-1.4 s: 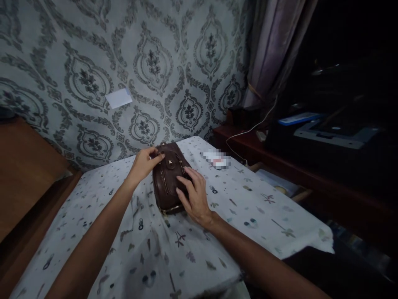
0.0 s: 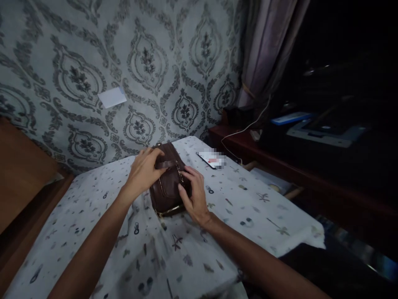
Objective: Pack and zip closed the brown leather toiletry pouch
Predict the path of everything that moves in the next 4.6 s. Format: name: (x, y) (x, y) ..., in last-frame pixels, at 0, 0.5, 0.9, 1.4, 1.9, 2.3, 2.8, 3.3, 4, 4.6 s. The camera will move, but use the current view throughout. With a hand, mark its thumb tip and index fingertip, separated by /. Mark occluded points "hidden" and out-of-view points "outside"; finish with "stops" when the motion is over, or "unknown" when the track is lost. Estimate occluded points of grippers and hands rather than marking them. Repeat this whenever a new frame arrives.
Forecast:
left hand: (165, 164)/(165, 158) (175, 157)/(172, 161) (177, 163)/(174, 164) (155, 169)/(157, 167) (154, 169)/(157, 170) (157, 171)/(155, 175) (175, 169)/(177, 159) (176, 162)/(175, 164) (172, 167)/(172, 160) (153, 174)/(158, 175)
right hand: (181, 185)/(180, 172) (182, 179)/(187, 166) (182, 179)/(186, 165) (177, 188)/(171, 180) (175, 189)/(170, 181) (175, 189)/(171, 182) (187, 179)/(190, 165) (182, 182)/(188, 170) (183, 185)/(190, 169) (174, 202)/(163, 192)

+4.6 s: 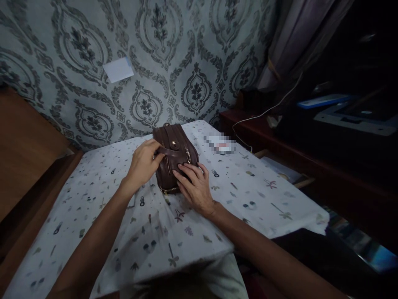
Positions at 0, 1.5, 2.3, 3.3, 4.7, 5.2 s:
left hand: (160, 153)/(165, 154) (187, 153)/(187, 156) (177, 165)/(178, 152) (164, 171)/(168, 171) (190, 172)/(191, 175) (166, 172)/(170, 168)
right hand: (179, 181)/(169, 171) (187, 171)/(197, 152) (185, 172)/(197, 152) (184, 174)/(196, 153) (188, 172)/(196, 152) (182, 175)/(196, 152)

